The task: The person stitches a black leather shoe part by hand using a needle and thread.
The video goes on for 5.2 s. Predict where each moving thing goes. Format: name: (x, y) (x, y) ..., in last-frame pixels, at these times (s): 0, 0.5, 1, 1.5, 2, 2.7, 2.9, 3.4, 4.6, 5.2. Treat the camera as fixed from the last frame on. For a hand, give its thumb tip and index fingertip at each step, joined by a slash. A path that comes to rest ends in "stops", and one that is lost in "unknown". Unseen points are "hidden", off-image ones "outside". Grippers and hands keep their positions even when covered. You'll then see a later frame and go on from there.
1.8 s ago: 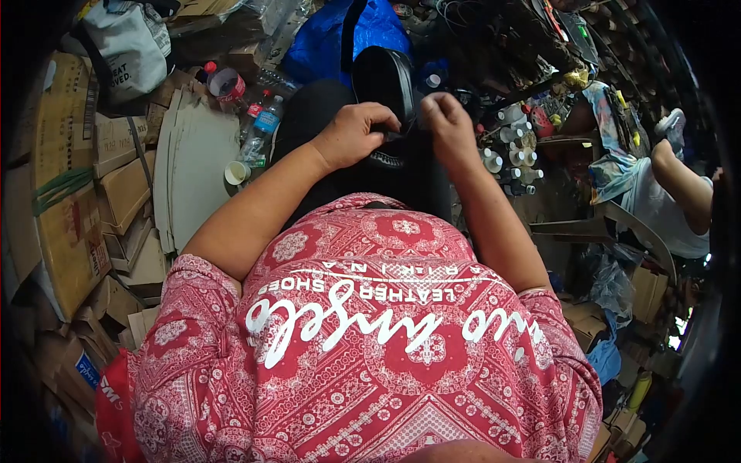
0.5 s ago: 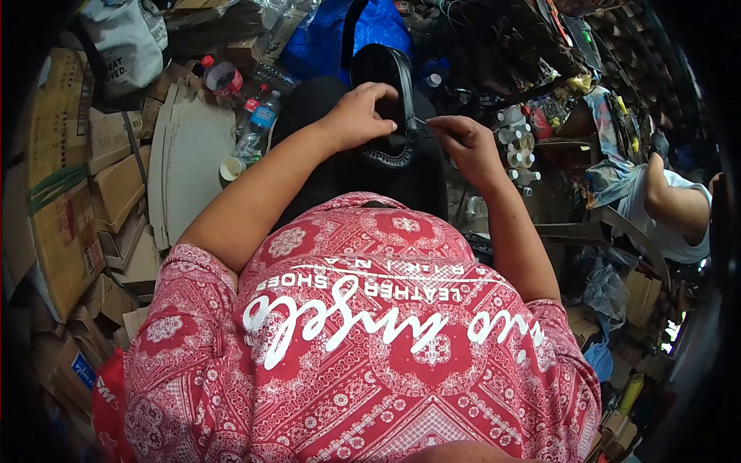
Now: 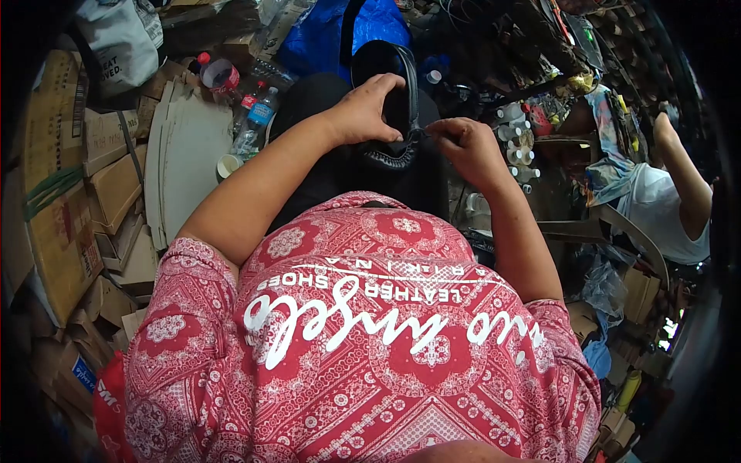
black leather shoe upper: (393, 103) (395, 109) (395, 112) (395, 110) (397, 111) (397, 108) (395, 108) (394, 110) (414, 115) (427, 122)
sewing needle with thread: (424, 130) (424, 138) (424, 138) (420, 136) (421, 135) (418, 134) (418, 135) (420, 139) (440, 158) (452, 158)
left hand: (395, 131)/(403, 81) (401, 142)/(408, 116) (399, 143)/(410, 117) (402, 130)/(413, 118) (399, 130)/(414, 122) (404, 125)/(415, 120) (399, 129)/(414, 122) (395, 137)/(412, 122) (403, 160)/(414, 156) (405, 166)/(419, 158)
right hand: (441, 140)/(432, 129) (439, 146)/(433, 136) (439, 148)/(434, 138) (435, 152)/(430, 143) (438, 148)/(430, 138) (431, 142)/(424, 135) (434, 146)/(427, 137) (434, 154)/(431, 144) (450, 167)/(433, 140) unknown

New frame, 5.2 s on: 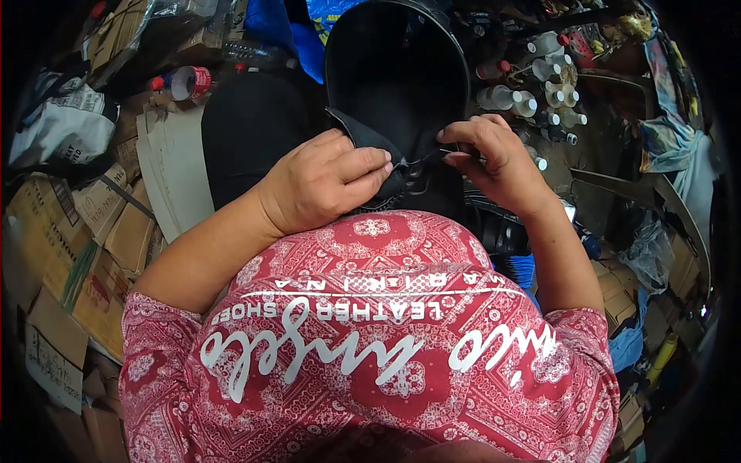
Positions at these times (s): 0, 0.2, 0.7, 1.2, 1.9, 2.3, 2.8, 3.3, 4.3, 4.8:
black leather shoe upper: (394, 110) (394, 109) (387, 105) (376, 107) (375, 103) (378, 100) (377, 97) (376, 97) (370, 97) (368, 98)
sewing needle with thread: (441, 151) (448, 148) (441, 145) (415, 151) (416, 144) (413, 140) (415, 133) (416, 136) (419, 129) (418, 128)
left hand: (369, 181)/(385, 169) (368, 180)/(384, 169) (373, 169)/(377, 160) (387, 139)/(393, 123) (380, 134)/(398, 118) (391, 127)/(403, 115) (390, 126)/(404, 114) (389, 130)/(406, 117) (386, 122)/(379, 109) (384, 116)/(376, 106)

